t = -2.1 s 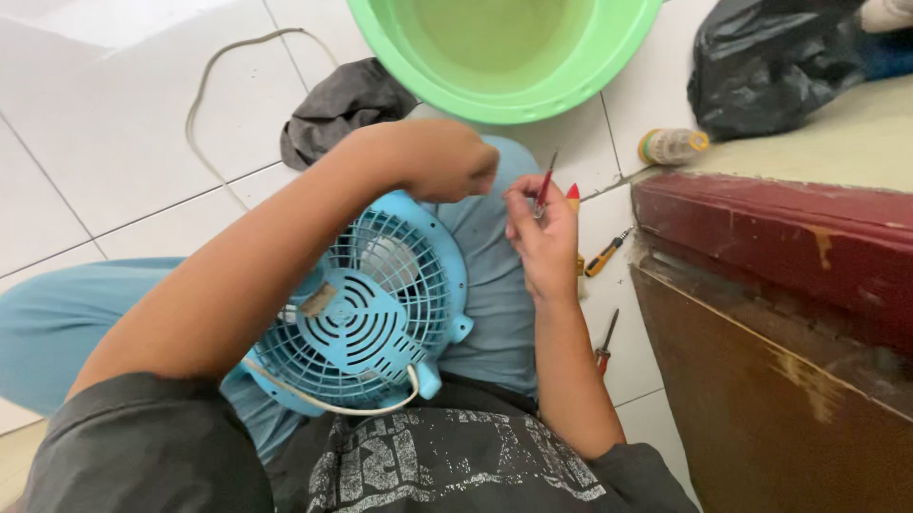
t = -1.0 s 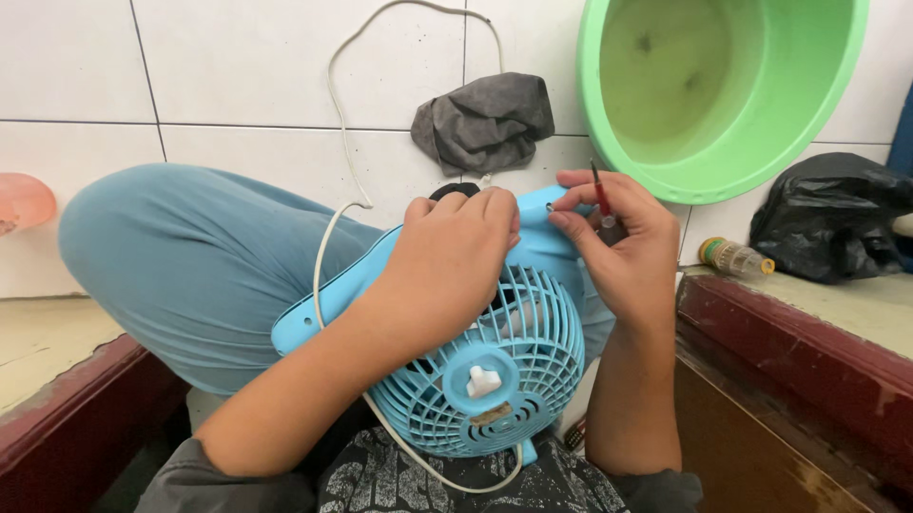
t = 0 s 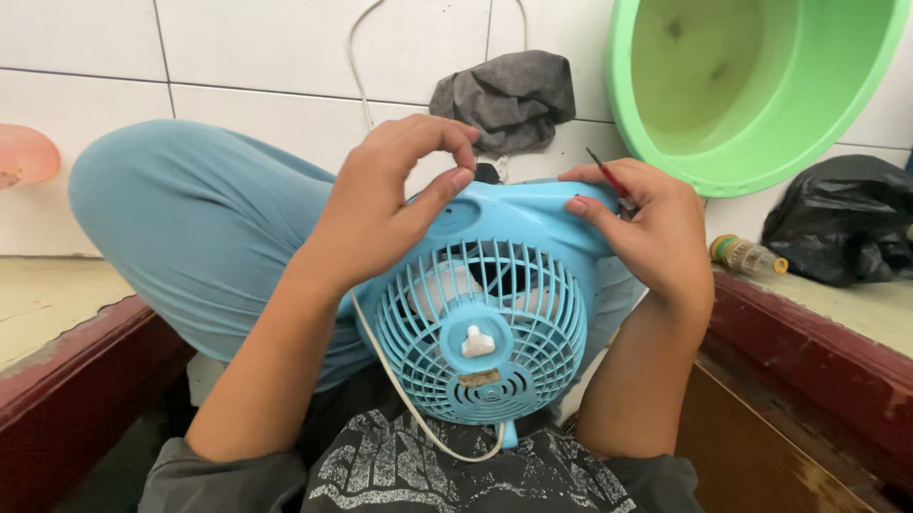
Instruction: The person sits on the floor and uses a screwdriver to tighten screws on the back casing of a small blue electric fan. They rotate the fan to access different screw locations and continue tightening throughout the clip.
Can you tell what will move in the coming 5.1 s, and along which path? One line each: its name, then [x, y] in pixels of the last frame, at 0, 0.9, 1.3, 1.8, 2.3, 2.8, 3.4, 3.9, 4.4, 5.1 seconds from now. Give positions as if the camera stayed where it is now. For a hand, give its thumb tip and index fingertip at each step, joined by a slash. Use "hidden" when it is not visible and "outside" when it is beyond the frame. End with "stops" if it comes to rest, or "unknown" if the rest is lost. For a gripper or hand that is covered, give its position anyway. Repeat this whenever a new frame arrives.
small blue electric fan: [478, 302] [471, 301] [473, 298] [478, 296] [464, 298] [467, 299] [456, 302] stops
small screwdriver with red shaft and clear handle: [621, 191] [616, 183] [614, 182] [638, 172] [496, 241] [466, 250] [445, 256] [429, 250] [425, 256] [435, 256]
left hand: [465, 178]/[461, 166] [433, 221]/[437, 208] [443, 216]/[446, 168] [435, 219]/[448, 181] [426, 216]/[439, 178] [423, 220]/[440, 177] [414, 223]/[414, 194] [404, 228]/[402, 203] stops
right hand: [566, 205]/[577, 175] [560, 201]/[569, 172] [557, 199]/[567, 169] [579, 190]/[592, 146] [513, 261]/[494, 219] [484, 280]/[461, 246] [464, 290]/[448, 252] [458, 283]/[440, 247] [450, 285]/[437, 261] [452, 280]/[464, 274]

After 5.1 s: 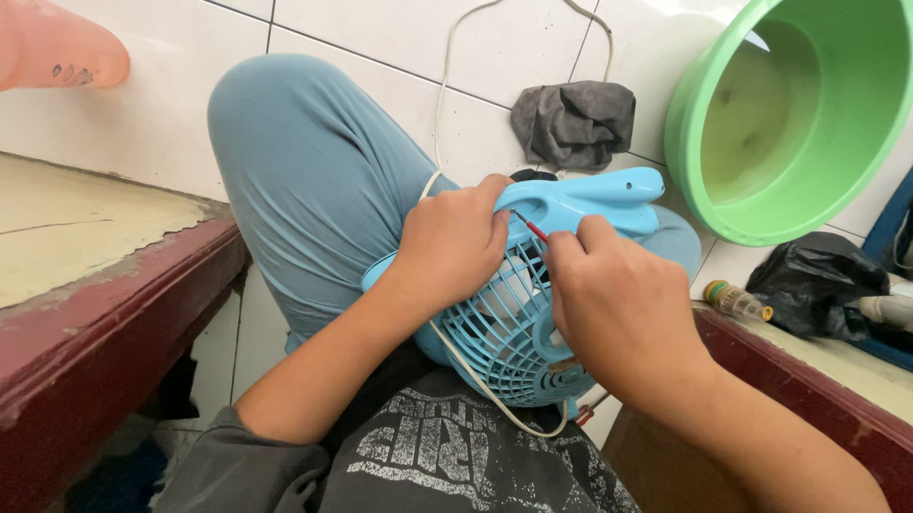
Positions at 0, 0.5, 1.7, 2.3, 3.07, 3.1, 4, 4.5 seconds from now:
small screwdriver with red shaft and clear handle: [545, 239] [549, 238] [554, 241] [552, 247] [555, 252] [556, 253] [555, 249] [564, 249]
left hand: [507, 215]/[505, 190] [511, 216]/[511, 194] [509, 215]/[522, 182] [508, 220]/[522, 189] stops
right hand: [556, 266]/[569, 262] [572, 271]/[563, 242] [574, 276]/[572, 243] [557, 254]/[573, 255] [559, 274]/[570, 262] [559, 273]/[572, 263] [574, 295]/[576, 261] [570, 264]/[572, 244]

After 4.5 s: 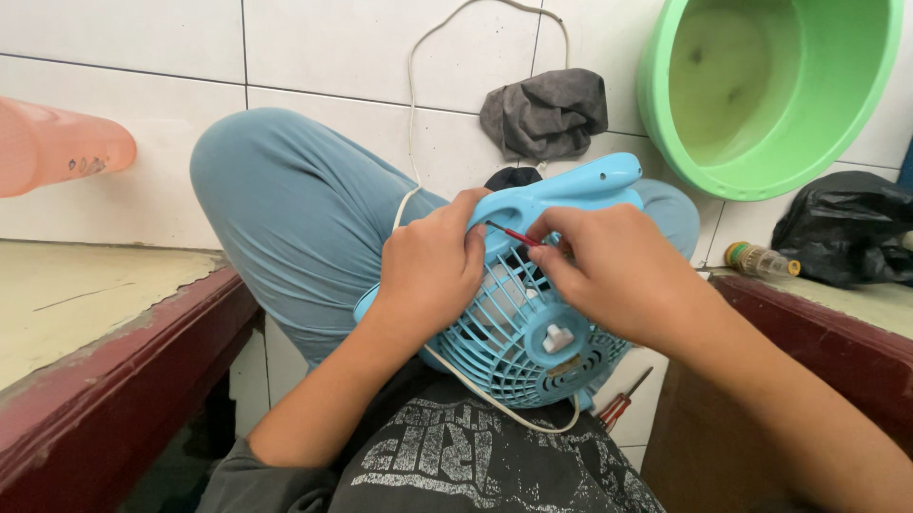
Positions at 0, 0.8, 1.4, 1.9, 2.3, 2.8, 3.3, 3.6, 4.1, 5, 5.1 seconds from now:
small blue electric fan: [508, 294] [505, 294] [505, 294] [508, 296] [504, 295] [506, 296] [506, 293] [500, 295] [507, 295] [525, 281] [526, 279]
small screwdriver with red shaft and clear handle: [531, 244] [520, 242] [515, 247] [519, 241] [522, 249] [515, 241] [521, 245] [537, 273] [659, 286] [650, 234] [649, 233]
left hand: [482, 226]/[487, 197] [483, 227]/[489, 196] [483, 226]/[488, 194] [486, 227]/[493, 199] [482, 226]/[488, 194] [486, 225]/[495, 197] [482, 224]/[496, 188] [495, 232]/[528, 194] [591, 218]/[577, 194] [592, 206]/[572, 187] [595, 204]/[574, 185]
right hand: [539, 257]/[539, 237] [532, 257]/[544, 245] [528, 288]/[538, 272] [562, 316]/[534, 252] [533, 267]/[540, 251] [549, 304]/[529, 250] [524, 260]/[534, 244] [552, 310]/[559, 280] [660, 309]/[657, 268] [653, 252]/[652, 236] [650, 251]/[652, 236]

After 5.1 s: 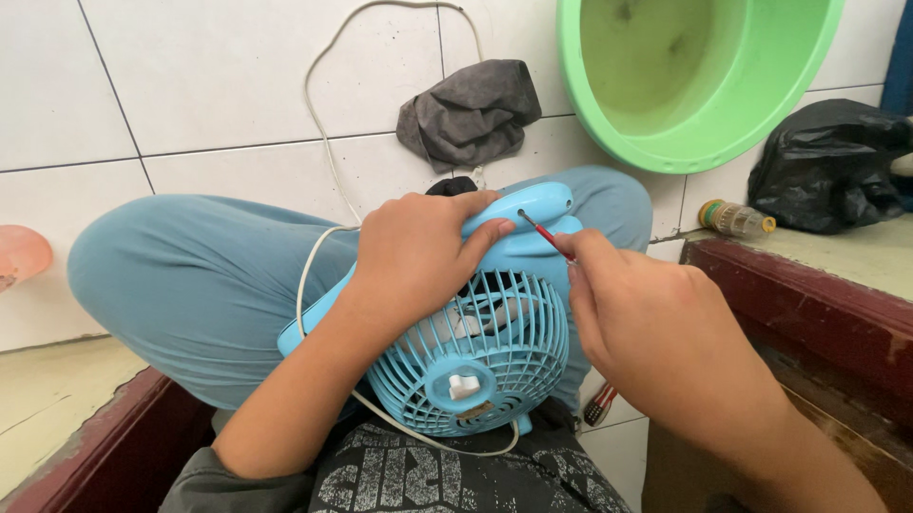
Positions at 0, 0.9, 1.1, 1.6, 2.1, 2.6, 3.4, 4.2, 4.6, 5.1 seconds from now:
small blue electric fan: [459, 316] [451, 316] [451, 316] [445, 321] [447, 326] [450, 333] [453, 335] [447, 368] [451, 364] [448, 358]
small screwdriver with red shaft and clear handle: [566, 252] [547, 235] [548, 238] [541, 252] [536, 270] [534, 275] [537, 279] [529, 314] [551, 326] [530, 319]
left hand: [511, 224]/[493, 200] [504, 224]/[488, 200] [503, 223]/[486, 197] [491, 234]/[472, 200] [479, 240]/[460, 207] [503, 263]/[470, 225] [506, 263]/[492, 214] [498, 300]/[482, 240] stops
right hand: [569, 274]/[571, 253] [577, 284]/[565, 238] [587, 288]/[567, 244] [577, 305]/[560, 255] [537, 281]/[534, 264] [556, 327]/[546, 283] [559, 332]/[548, 288] [548, 365]/[537, 323] [562, 355]/[547, 318] [540, 336]/[518, 302]

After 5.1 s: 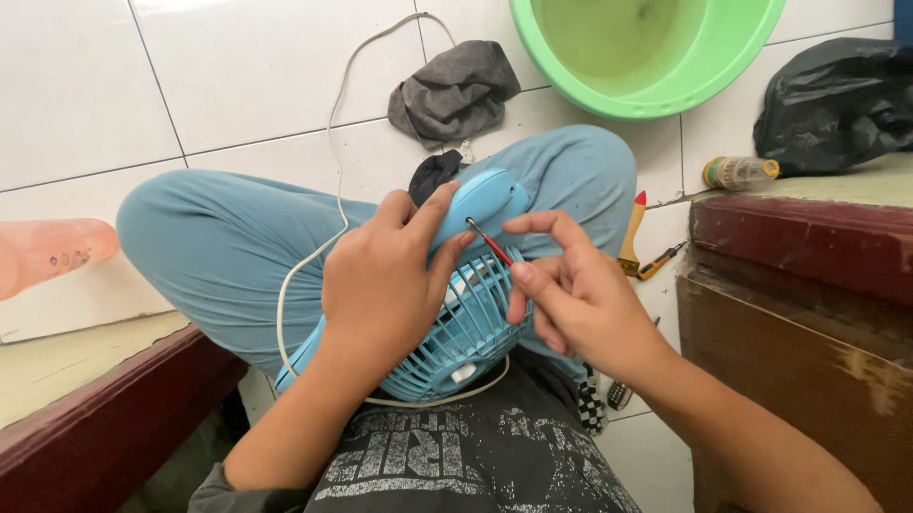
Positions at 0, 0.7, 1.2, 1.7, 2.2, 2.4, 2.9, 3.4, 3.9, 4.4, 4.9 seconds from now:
small screwdriver with red shaft and clear handle: [508, 261] [517, 268] [531, 254] [510, 258] [518, 243] [501, 231] [487, 224] [500, 232] [498, 240] [491, 227] [493, 236]
left hand: [469, 238]/[451, 188] [474, 242]/[463, 188] [477, 240]/[469, 188] [468, 235]/[455, 182] [445, 213]/[436, 170] [443, 216]/[436, 172] [447, 216]/[436, 173] [449, 216]/[435, 170] [453, 219]/[438, 170] [457, 221]/[443, 174] [450, 217]/[436, 172]
right hand: [517, 273]/[497, 248] [522, 283]/[508, 255] [542, 281]/[531, 245] [518, 250]/[498, 256] [521, 261]/[503, 224] [508, 252]/[489, 217] [505, 262]/[487, 218] [504, 247]/[497, 223] [498, 252]/[492, 228] [511, 264]/[499, 228] [501, 238]/[478, 237]

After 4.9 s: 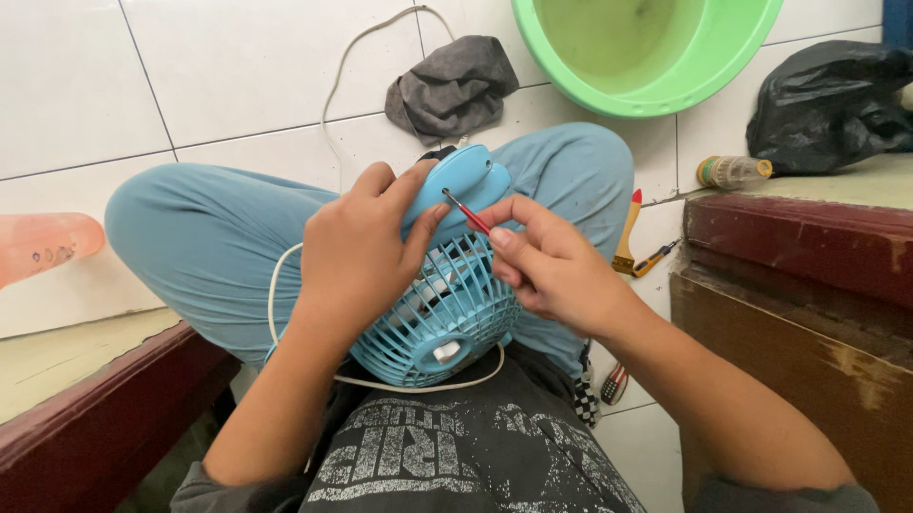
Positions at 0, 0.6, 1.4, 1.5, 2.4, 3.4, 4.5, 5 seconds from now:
small blue electric fan: [422, 275] [417, 269] [491, 281] [487, 281] [454, 246] [445, 233] [513, 266] [508, 250]
small screwdriver with red shaft and clear handle: [486, 229] [572, 198] [697, 200] [692, 198] [568, 151] [578, 280] [628, 207] [634, 193]
left hand: [443, 210]/[429, 164] [371, 182]/[357, 139] [350, 207]/[351, 168] [349, 209]/[350, 170] [373, 192]/[341, 146] [499, 138]/[487, 131] [414, 207]/[427, 204] [418, 196]/[407, 149]
right hand: [494, 232]/[471, 231] [553, 214]/[547, 180] [634, 274]/[651, 199] [632, 274]/[646, 199] [539, 204]/[541, 160] [554, 287]/[552, 266] [608, 228]/[597, 189] [621, 198]/[605, 185]

